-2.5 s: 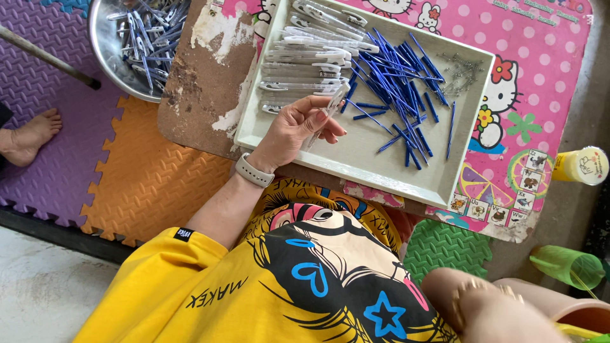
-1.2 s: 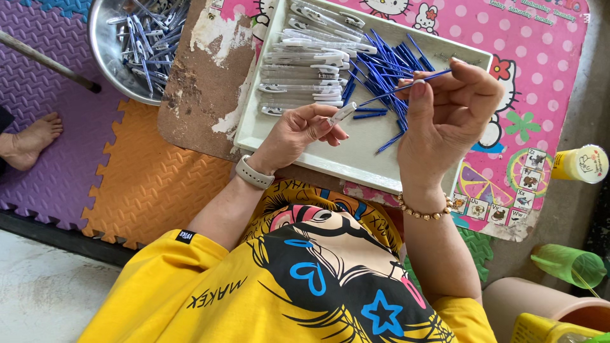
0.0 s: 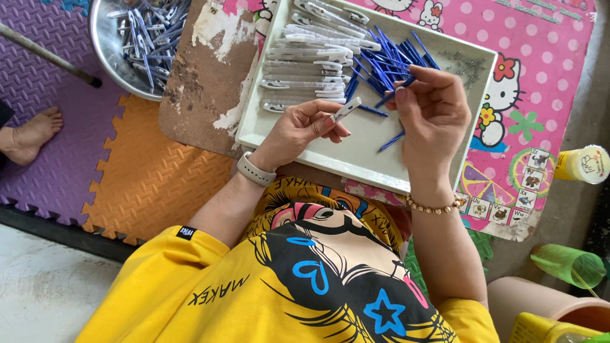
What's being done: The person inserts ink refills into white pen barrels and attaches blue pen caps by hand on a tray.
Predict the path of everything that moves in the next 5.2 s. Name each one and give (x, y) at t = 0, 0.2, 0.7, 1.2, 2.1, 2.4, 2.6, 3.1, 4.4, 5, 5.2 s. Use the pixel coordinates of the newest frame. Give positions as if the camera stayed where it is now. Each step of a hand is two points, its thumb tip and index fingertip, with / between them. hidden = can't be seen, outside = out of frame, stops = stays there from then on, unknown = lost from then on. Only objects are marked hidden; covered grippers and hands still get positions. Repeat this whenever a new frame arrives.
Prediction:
white translucent pen barrel: (294, 108) (294, 108) (294, 108) (294, 108) (294, 108) (294, 108) (294, 108) (294, 108) (300, 107) (330, 95) (330, 96)
short blue pen cap: (396, 91) (386, 92) (375, 92) (360, 103) (359, 113) (357, 104) hidden hidden hidden hidden hidden
left hand: (334, 120)/(347, 108) (334, 122)/(348, 108) (334, 125)/(348, 110) (337, 125)/(347, 110) (338, 127)/(350, 115) (328, 126)/(340, 111) (231, 68)/(243, 65) outside (313, 111)/(307, 107) (326, 96)/(336, 77) (324, 96)/(330, 76)
right hand: (397, 93)/(410, 74) (392, 89)/(407, 75) (376, 87)/(388, 78) (364, 101)/(366, 97) (365, 105)/(369, 104) (379, 103)/(377, 99) (407, 125)/(403, 123) (490, 143)/(489, 143) (405, 110)/(404, 96) (364, 138)/(374, 135) (373, 136)/(381, 135)

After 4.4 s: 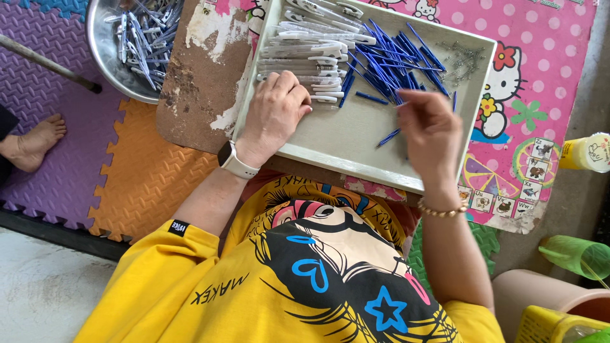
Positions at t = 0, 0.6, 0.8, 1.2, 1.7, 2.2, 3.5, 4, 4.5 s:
white translucent pen barrel: (295, 105) (324, 92) (324, 94) (331, 100) (357, 127) (340, 110) (339, 116) (337, 101) (336, 103)
left hand: (310, 108)/(304, 105) (321, 93)/(330, 74) (319, 93)/(324, 73) (325, 99)/(328, 76) (351, 131)/(352, 117) (338, 118)/(342, 108) (339, 128)/(346, 114) (334, 118)/(340, 102) (334, 118)/(339, 100)
right hand: (403, 104)/(401, 90) (361, 135)/(371, 131) (370, 132)/(378, 130) (375, 128)/(383, 127) (384, 134)/(396, 137) (426, 102)/(421, 102) (414, 68)/(451, 51) (369, 87)/(365, 81) (378, 94)/(375, 73)

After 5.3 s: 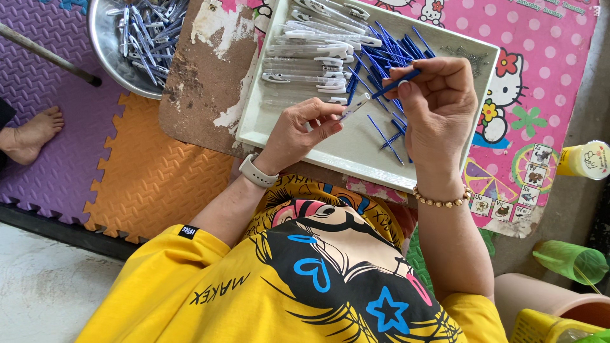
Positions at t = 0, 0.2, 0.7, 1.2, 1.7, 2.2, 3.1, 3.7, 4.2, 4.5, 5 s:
white translucent pen barrel: (344, 113) (343, 115) (343, 115) (346, 117) (298, 111) outside hidden hidden hidden hidden hidden
short blue pen cap: (396, 84) (389, 84) (379, 90) (364, 108) hidden hidden hidden hidden hidden hidden hidden
left hand: (341, 127)/(347, 111) (341, 128)/(347, 112) (340, 127)/(347, 112) (341, 128)/(349, 114) (307, 111)/(316, 101) outside (339, 126)/(348, 98) (337, 121)/(347, 104) stops
right hand: (401, 82)/(418, 69) (392, 83)/(409, 73) (383, 86)/(386, 79) (373, 102)/(373, 95) (391, 98)/(388, 88) (483, 139)/(479, 135) (473, 115)/(472, 109) (456, 95)/(456, 83) (455, 98)/(455, 79) (456, 98)/(453, 84) (440, 79)/(455, 69)

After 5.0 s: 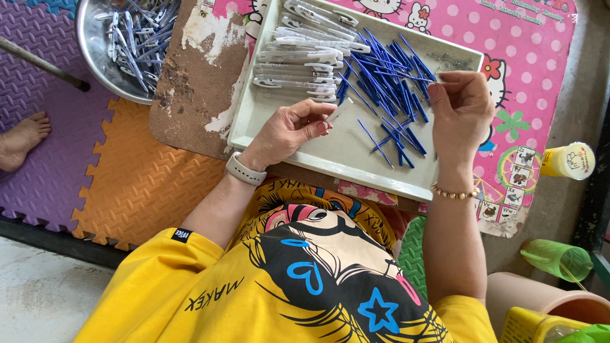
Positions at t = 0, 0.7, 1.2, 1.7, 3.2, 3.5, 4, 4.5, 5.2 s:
thin blue ink refill: (376, 143) (376, 143) (376, 143) (414, 85) hidden hidden hidden hidden hidden
short blue pen cap: hidden hidden hidden hidden (351, 113) (359, 112) (364, 101) (362, 97) (356, 100)
small metal spring: (438, 83) (356, 100) hidden hidden hidden hidden hidden hidden hidden
left hand: (327, 126)/(336, 109) (327, 128)/(339, 111) (326, 128)/(338, 110) (327, 131)/(339, 113) (316, 114)/(329, 93) (314, 113)/(329, 93) (319, 119)/(332, 101) (324, 125)/(332, 106) (327, 124)/(332, 106)
right hand: (426, 83)/(441, 73) (356, 101)/(365, 96) (367, 125)/(367, 112) (417, 86)/(440, 62) (351, 117)/(359, 113) (363, 119)/(357, 109) (375, 99)/(368, 93) (370, 92)/(370, 88) (362, 90)/(364, 93)

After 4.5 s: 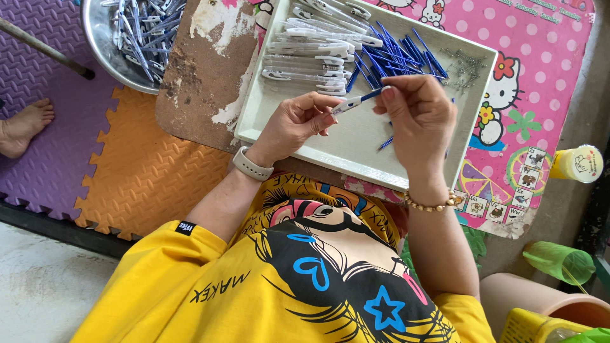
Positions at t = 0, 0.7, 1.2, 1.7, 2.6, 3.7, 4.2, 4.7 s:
white translucent pen barrel: (334, 111) (335, 112) (335, 111) (337, 110) (338, 113) (294, 74) hidden hidden
short blue pen cap: (376, 92) (369, 96) (367, 93) (368, 93) (356, 105) hidden hidden hidden
left hand: (335, 120)/(343, 101) (338, 119)/(344, 101) (336, 119)/(342, 101) (338, 119)/(346, 102) (339, 121)/(343, 104) (282, 79)/(291, 75) outside (314, 90)/(311, 75)
right hand: (385, 87)/(384, 83) (376, 85)/(378, 89) (373, 85)/(372, 83) (377, 83)/(379, 87) (364, 98)/(363, 96) (356, 139)/(352, 135) (357, 144)/(353, 140) (357, 144)/(355, 139)

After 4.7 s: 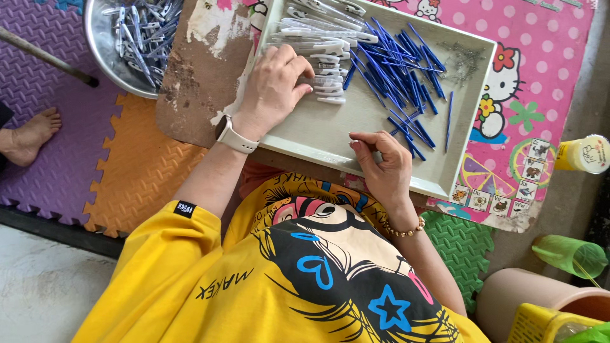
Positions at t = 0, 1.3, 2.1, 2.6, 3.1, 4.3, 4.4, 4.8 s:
white translucent pen barrel: (300, 74) (349, 111) (352, 116) (350, 114) (343, 103) (346, 104) stops
thin blue ink refill: hidden hidden hidden hidden hidden (429, 83) (442, 70) (413, 70)
left hand: (311, 90)/(307, 74) (347, 123)/(354, 107) (349, 127)/(357, 113) (348, 128)/(355, 111) (341, 122)/(348, 95) (339, 123)/(350, 101) stops
right hand: (355, 142)/(353, 138) (440, 100)/(447, 78) (382, 101)/(386, 93) (400, 109)/(401, 80) (404, 131)/(403, 112) (429, 79)/(448, 72) (455, 64)/(486, 64) (439, 55)/(471, 60)

